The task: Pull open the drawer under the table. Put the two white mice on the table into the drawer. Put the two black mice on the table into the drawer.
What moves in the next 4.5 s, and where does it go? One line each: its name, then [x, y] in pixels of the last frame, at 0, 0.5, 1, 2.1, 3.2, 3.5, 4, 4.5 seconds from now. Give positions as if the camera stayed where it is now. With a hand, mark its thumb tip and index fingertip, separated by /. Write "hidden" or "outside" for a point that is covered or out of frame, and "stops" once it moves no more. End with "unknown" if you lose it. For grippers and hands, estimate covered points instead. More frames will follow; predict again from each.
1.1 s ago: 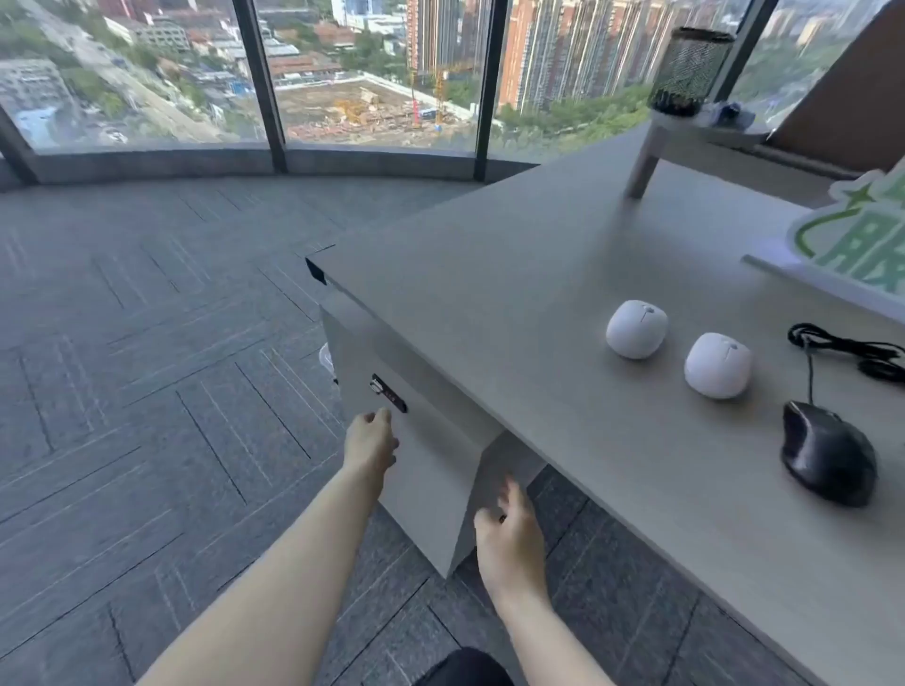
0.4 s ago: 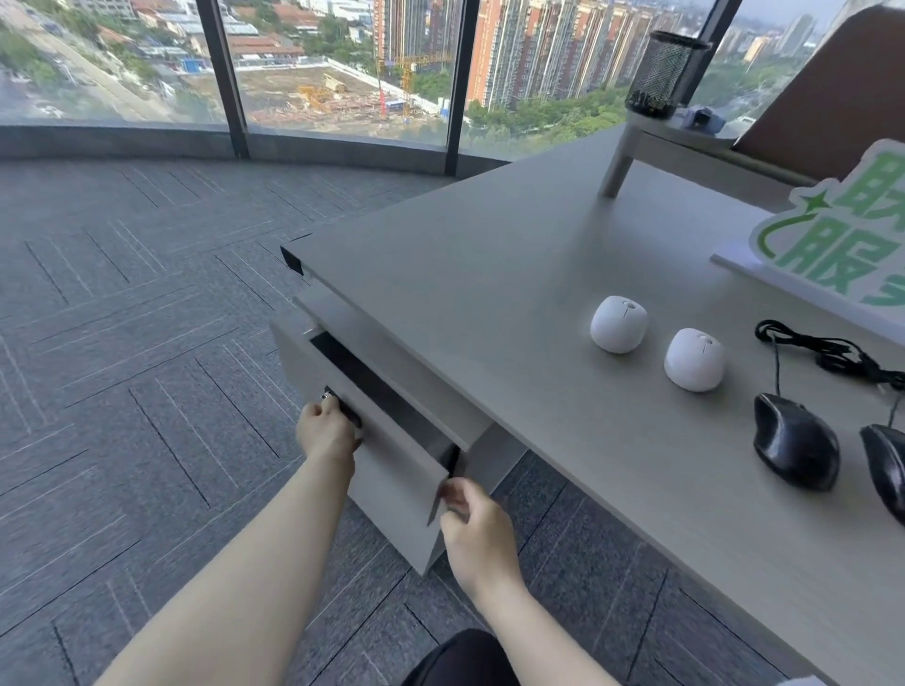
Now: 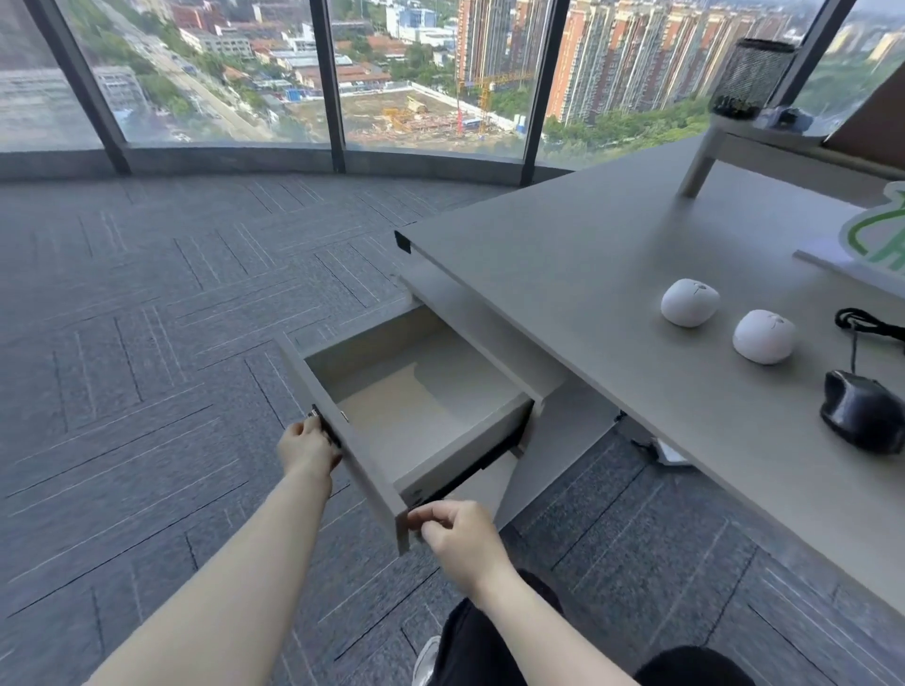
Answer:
grey desk drawer: [403, 417] [362, 452] [395, 411] stops
white wireless mouse: [690, 303] [690, 303] [690, 303] [385, 360] [358, 410] stops
white wireless mouse: [764, 337] [764, 337] [764, 337] [474, 352] [436, 407] [429, 417] stops
black wired mouse: [864, 412] [864, 412] [864, 412] [864, 412] [864, 412] [864, 412] [882, 393] [830, 118]
left hand: [318, 425]/[323, 426] [218, 469]/[222, 470] [581, 306]/[581, 286] [404, 366]/[372, 345] [509, 302]/[517, 283] [795, 376]/[770, 342] [903, 417]/[870, 357] [822, 168]/[796, 75]
right hand: [424, 529]/[401, 527] [354, 572]/[330, 563] [716, 335]/[733, 292] [465, 367]/[466, 325] [585, 292]/[562, 269] outside outside outside

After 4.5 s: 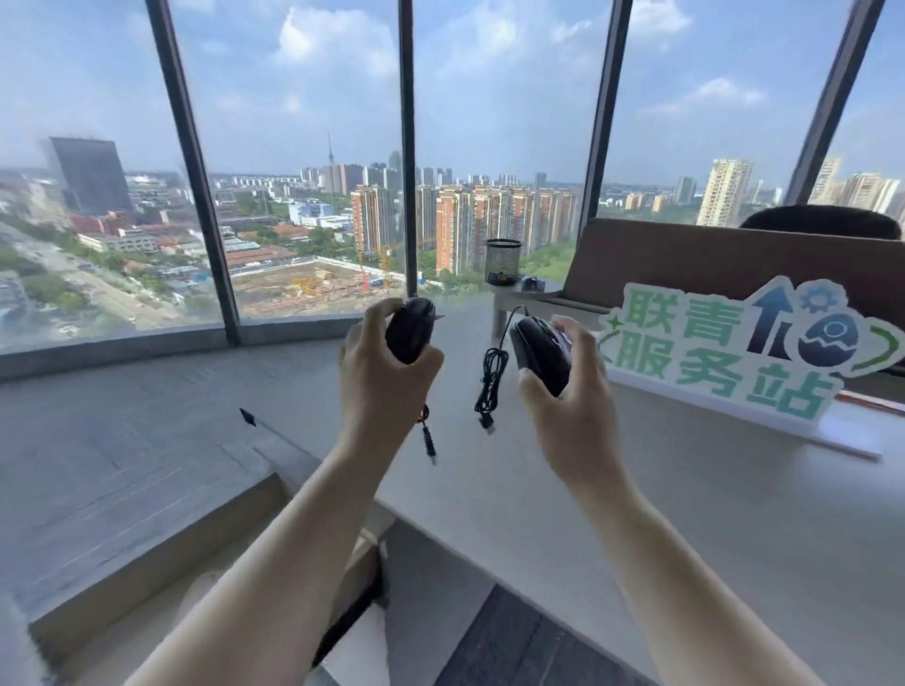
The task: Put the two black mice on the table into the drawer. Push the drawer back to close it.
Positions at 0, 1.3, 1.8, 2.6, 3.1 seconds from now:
grey desk drawer: [177, 594] [177, 594] [161, 644] [242, 577] [296, 524]
black wired mouse: [409, 331] outside outside outside hidden
black wired mouse: [542, 355] [193, 665] [165, 681] [165, 681] hidden
left hand: [432, 351]/[407, 304] [155, 659]/[155, 655] outside [198, 641]/[211, 601] [300, 551]/[297, 529]
right hand: [526, 369]/[551, 317] [214, 615]/[212, 600] outside [221, 680]/[273, 642] [341, 570]/[393, 544]

